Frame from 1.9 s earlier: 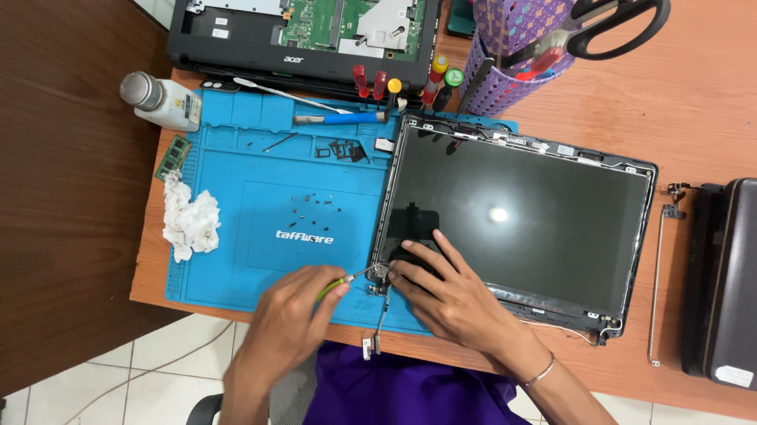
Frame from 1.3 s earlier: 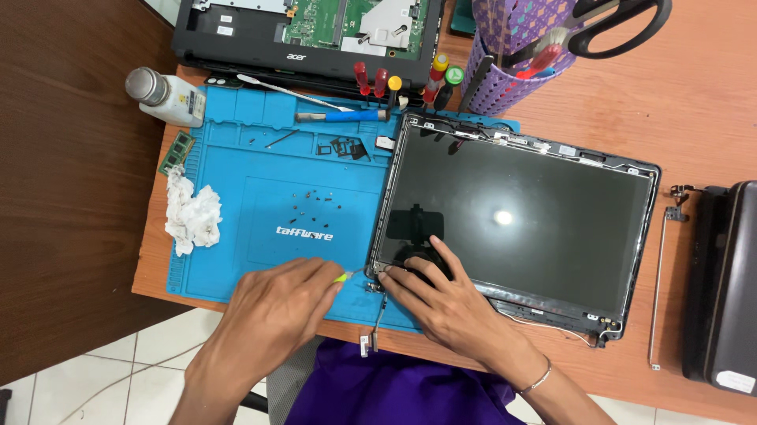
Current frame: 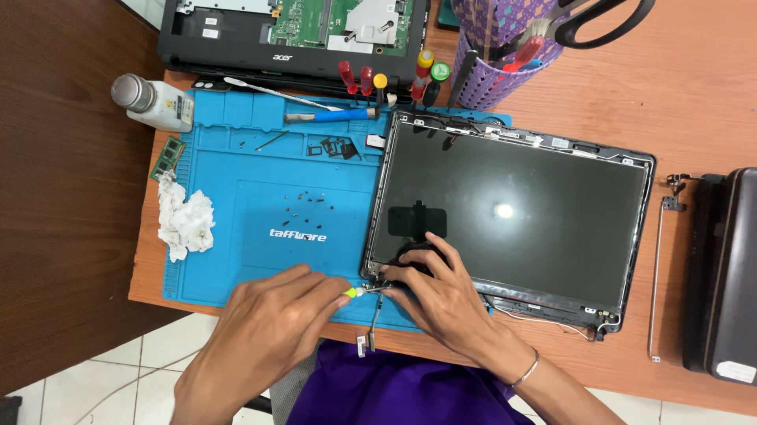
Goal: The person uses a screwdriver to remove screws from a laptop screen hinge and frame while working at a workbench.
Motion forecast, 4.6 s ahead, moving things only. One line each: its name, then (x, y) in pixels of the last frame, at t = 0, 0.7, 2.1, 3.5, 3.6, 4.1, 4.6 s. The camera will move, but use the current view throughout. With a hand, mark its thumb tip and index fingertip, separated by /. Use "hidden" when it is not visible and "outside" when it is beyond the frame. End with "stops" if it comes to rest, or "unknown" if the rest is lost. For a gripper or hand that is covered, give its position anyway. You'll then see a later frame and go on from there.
left hand: (335, 303)/(334, 291) (324, 309)/(338, 290) (327, 299)/(340, 288) (342, 303)/(349, 290) (334, 299)/(336, 289) (343, 302)/(354, 287) (348, 296)/(349, 285)
right hand: (387, 293)/(389, 275) (387, 290)/(389, 276) (397, 299)/(388, 283) (403, 301)/(382, 277) stops

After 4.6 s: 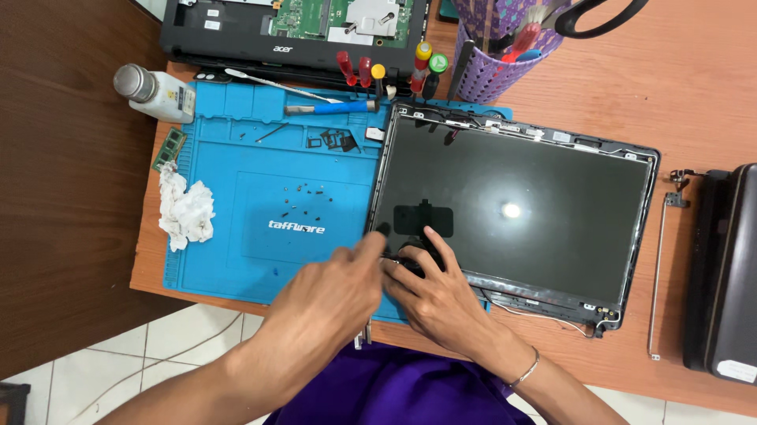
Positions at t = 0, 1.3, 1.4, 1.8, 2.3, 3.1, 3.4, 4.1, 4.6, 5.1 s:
left hand: (346, 289)/(347, 278) (345, 281)/(339, 277) (348, 287)/(345, 285) (355, 278)/(355, 268) (348, 291)/(344, 280) (345, 285)/(347, 271) (344, 283)/(335, 276) (357, 293)/(360, 269) (347, 279)/(347, 275) (349, 286)/(352, 275)
right hand: (403, 299)/(384, 276) (405, 302)/(389, 281) (404, 301)/(388, 279) (407, 303)/(394, 284) (406, 303)/(393, 283) (407, 301)/(393, 282) (407, 299)/(389, 277) (409, 298)/(398, 286) stops

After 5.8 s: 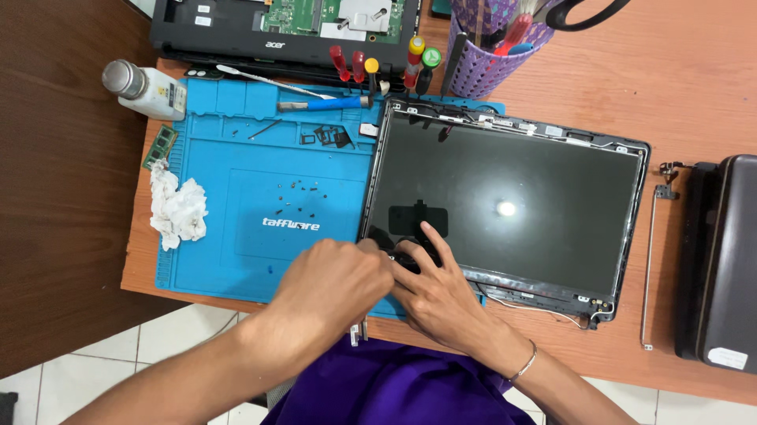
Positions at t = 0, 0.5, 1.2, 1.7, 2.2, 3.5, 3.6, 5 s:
left hand: (349, 284)/(346, 279) (348, 287)/(346, 285) (350, 277)/(347, 279) (354, 274)/(355, 266) (338, 283)/(340, 265) (336, 295)/(356, 270) (348, 286)/(356, 271) (340, 285)/(338, 283)

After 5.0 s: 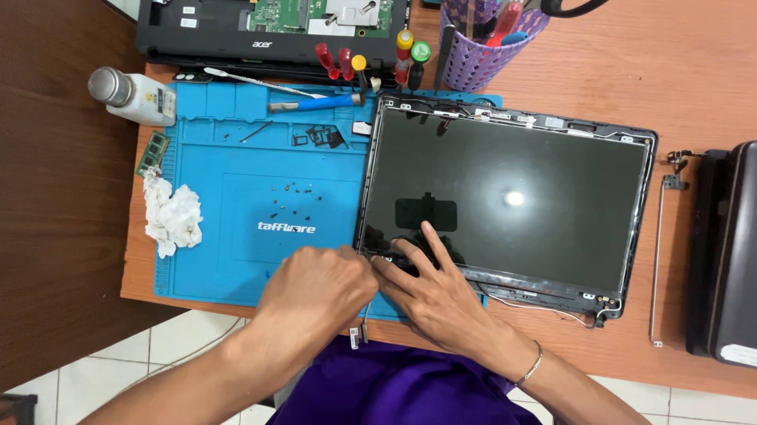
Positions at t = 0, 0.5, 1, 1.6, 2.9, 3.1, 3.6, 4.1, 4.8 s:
left hand: (336, 288)/(334, 287) (337, 287)/(339, 281) (351, 284)/(344, 284) (351, 287)/(349, 289) (344, 286)/(345, 284) (350, 277)/(352, 264) (338, 281)/(342, 271) (332, 275)/(328, 277) (321, 270)/(296, 273)

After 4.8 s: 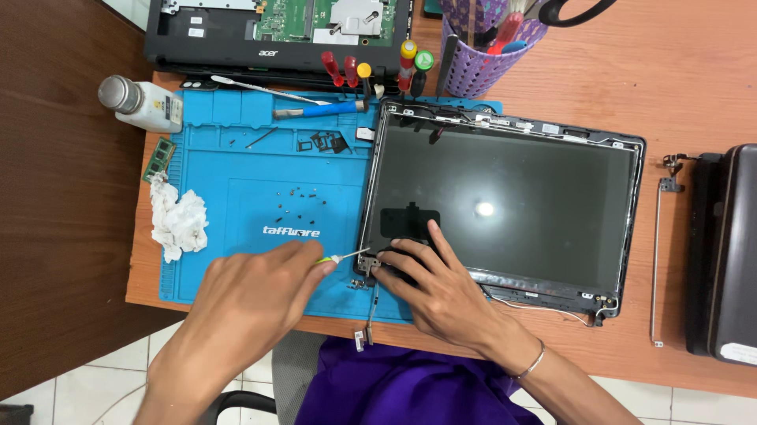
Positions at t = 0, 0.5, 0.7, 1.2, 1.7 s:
left hand: (326, 269)/(301, 273) (347, 270)/(360, 282) (347, 267)/(353, 286) (363, 272)/(367, 274) (359, 268)/(364, 274)

